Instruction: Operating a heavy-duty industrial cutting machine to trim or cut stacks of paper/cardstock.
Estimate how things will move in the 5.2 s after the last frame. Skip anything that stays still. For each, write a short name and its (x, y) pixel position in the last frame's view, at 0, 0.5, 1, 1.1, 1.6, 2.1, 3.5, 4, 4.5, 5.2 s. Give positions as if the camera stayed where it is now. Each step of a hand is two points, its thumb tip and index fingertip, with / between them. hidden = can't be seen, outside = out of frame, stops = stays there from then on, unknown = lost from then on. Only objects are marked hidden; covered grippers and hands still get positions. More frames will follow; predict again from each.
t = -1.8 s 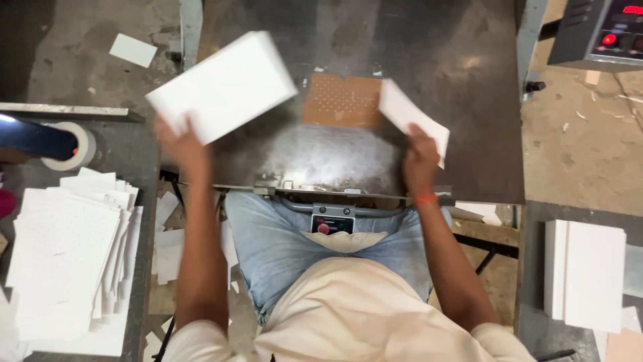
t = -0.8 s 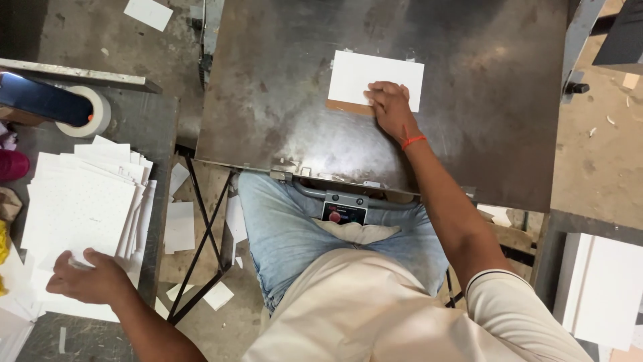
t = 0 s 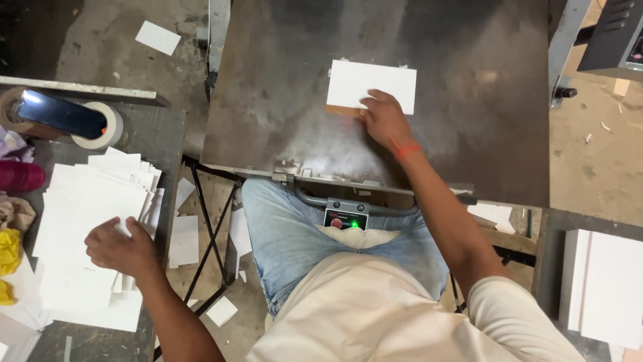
white card sheet: (372, 87) outside outside outside outside outside (91, 231) (100, 229) stops
left hand: (132, 224)/(120, 225) (132, 232)/(120, 233) (134, 240)/(122, 240) (134, 239)/(121, 240) (237, 188)/(235, 182) (328, 131)/(332, 131) (96, 270)/(85, 270) (202, 175)/(201, 171) (281, 143)/(282, 139) (285, 141)/(286, 138)
right hand: (370, 114)/(367, 107) (592, 262)/(617, 262) (603, 252)/(615, 249) (590, 254)/(612, 248) (589, 249)/(622, 250) (571, 269)/(600, 279) (599, 268)/(620, 241) (595, 267)/(626, 260) (566, 275)/(614, 290) (588, 288)/(608, 296)

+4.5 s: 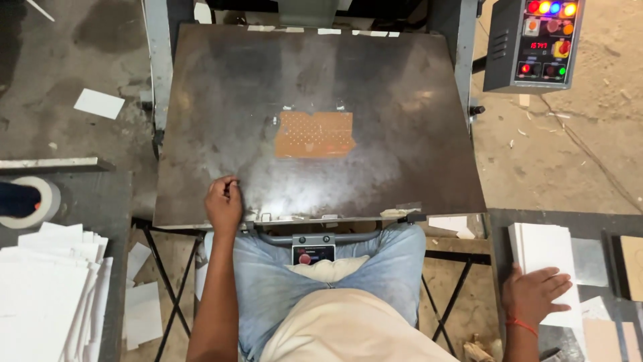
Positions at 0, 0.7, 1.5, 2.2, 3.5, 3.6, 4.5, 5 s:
white card sheet: hidden hidden hidden (560, 259) (559, 260) (558, 258) (497, 196) (314, 126)
left hand: (233, 183)/(233, 178) (237, 179)/(237, 176) (241, 183)/(241, 179) (241, 185)/(240, 182) (241, 184)/(242, 183) (241, 184)/(241, 183) (332, 241)/(332, 226) (322, 253)/(323, 229)
right hand: (518, 263)/(560, 269) (539, 271)/(557, 275) (527, 269)/(572, 276) (520, 225)/(533, 216) (521, 225)/(534, 217) (522, 221)/(533, 212) (497, 225)/(497, 211) (324, 150)/(313, 140)

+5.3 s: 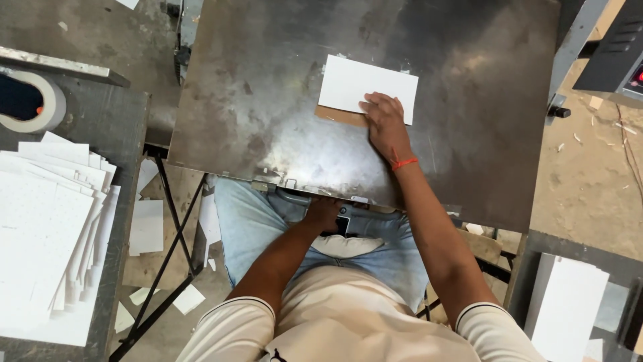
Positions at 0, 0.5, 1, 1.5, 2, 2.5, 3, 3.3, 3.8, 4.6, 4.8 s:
white card sheet: (368, 89) (367, 88) hidden hidden hidden outside (371, 85) (334, 89) (27, 227) (28, 232) (28, 232)
white card sheet: hidden hidden hidden hidden hidden (579, 299) (547, 166) (434, 113) (364, 80) (362, 82) (361, 85)
left hand: (334, 229)/(341, 202) (335, 221)/(342, 197) (98, 210)/(72, 205) (106, 210)/(109, 203) (255, 175)/(258, 173) (304, 167)/(305, 161) (331, 71)/(326, 79) (281, 102)/(278, 101) (36, 279)/outside (87, 218)/(65, 211) (84, 222)/(69, 210)
right hand: (369, 116)/(360, 106) (356, 105)/(360, 104) (360, 79)/(359, 69) (554, 271)/(611, 294) (559, 284)/(569, 284) (553, 307)/(556, 314) (537, 205)/(541, 191) (432, 141)/(428, 127) (364, 106)/(353, 90) (350, 103)/(353, 97) (349, 105)/(354, 95)

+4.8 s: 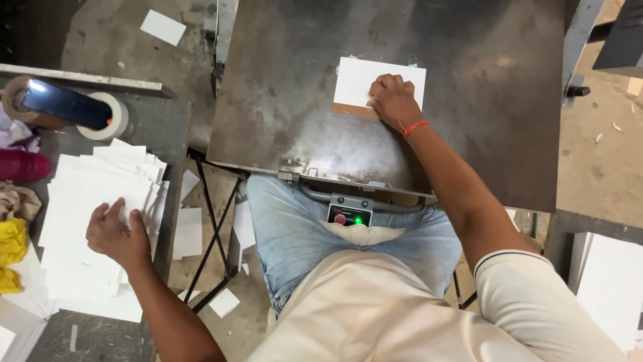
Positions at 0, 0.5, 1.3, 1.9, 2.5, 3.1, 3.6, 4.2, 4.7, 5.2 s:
white card sheet: (380, 85) (388, 65) hidden hidden (398, 41) (313, 78) (83, 224) (79, 232) stops
white card sheet: hidden hidden hidden (604, 293) (610, 297) (471, 120) (375, 90) (377, 82) (379, 92) (384, 51)
left hand: (135, 214)/(123, 205) (141, 217)/(126, 211) (277, 188)/(280, 182) (325, 181)/(326, 183) (351, 18)/(344, 23) (277, 99)/(263, 89) (92, 262)/(80, 270) (112, 252)/(102, 252) (123, 249)/(109, 248) (125, 252)/(114, 253)
right hand: (369, 104)/(373, 95) (568, 188)/(565, 174) (597, 269)/(608, 278) (572, 302)/(586, 317) (589, 303)/(598, 305) (482, 147)/(479, 138) (373, 113)/(366, 101) (366, 102)/(369, 95) (369, 111)/(376, 98) (614, 220)/(624, 232)

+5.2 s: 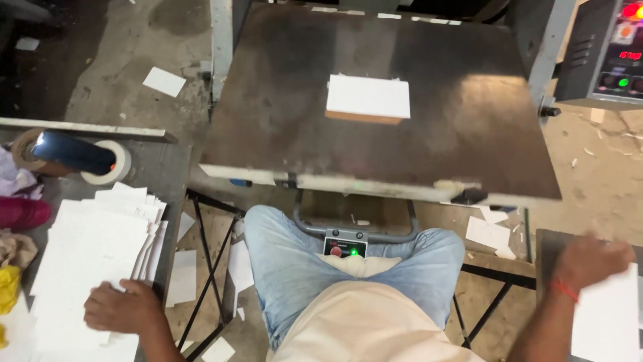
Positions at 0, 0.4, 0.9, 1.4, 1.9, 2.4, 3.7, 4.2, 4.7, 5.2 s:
white card sheet: (369, 97) hidden hidden hidden (373, 75) (364, 126) (87, 263) stops
white card sheet: hidden hidden hidden (608, 298) (642, 280) (462, 139) (361, 124) (365, 124) (374, 82) hidden
left hand: (127, 290)/(116, 292) (124, 298)/(113, 298) (235, 227)/(233, 218) (358, 244)/(356, 243) (334, 70)/(335, 76) (336, 128)/(332, 126) (132, 277)/(115, 273) (140, 270)/(118, 269) (151, 257)/(143, 256) (325, 233)/(326, 229)
right hand: (589, 235)/(601, 246) (570, 288)/(599, 302) (593, 296)/(610, 284) (580, 289)/(611, 301) (634, 311)/(627, 299) (472, 170)/(471, 156) (354, 140)/(357, 138) (361, 140)/(360, 138) (588, 264)/(603, 264) (567, 279)/(591, 270)

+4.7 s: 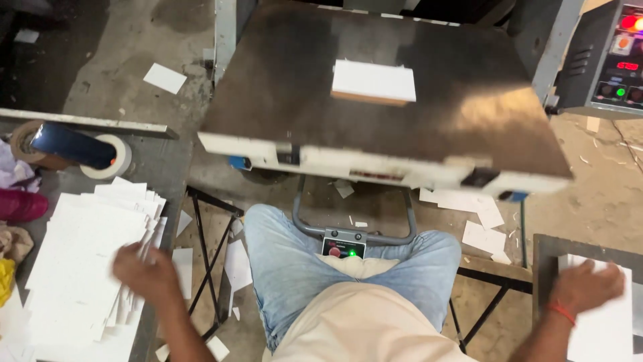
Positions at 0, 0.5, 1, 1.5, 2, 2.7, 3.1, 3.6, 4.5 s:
white card sheet: (374, 80) hidden hidden hidden (374, 109) (103, 244) (86, 256) stops
white card sheet: hidden hidden hidden (598, 317) (570, 210) (370, 133) (365, 129) (366, 123) (364, 101)
left hand: (150, 251)/(142, 250) (324, 230)/(325, 226) (265, 213)/(270, 213) (300, 98)/(299, 105) (337, 103)/(336, 111) (100, 279)/(80, 269) (107, 300)/(82, 309) (126, 258)/(118, 265) (125, 256)/(122, 269)
right hand: (582, 262)/(597, 262) (562, 277)/(585, 268) (577, 299)/(584, 305) (595, 348)/(598, 341) (561, 221)/(556, 212) (374, 151)/(368, 142) (367, 145)/(360, 136) (356, 138)/(362, 132) (593, 249)/(614, 252)

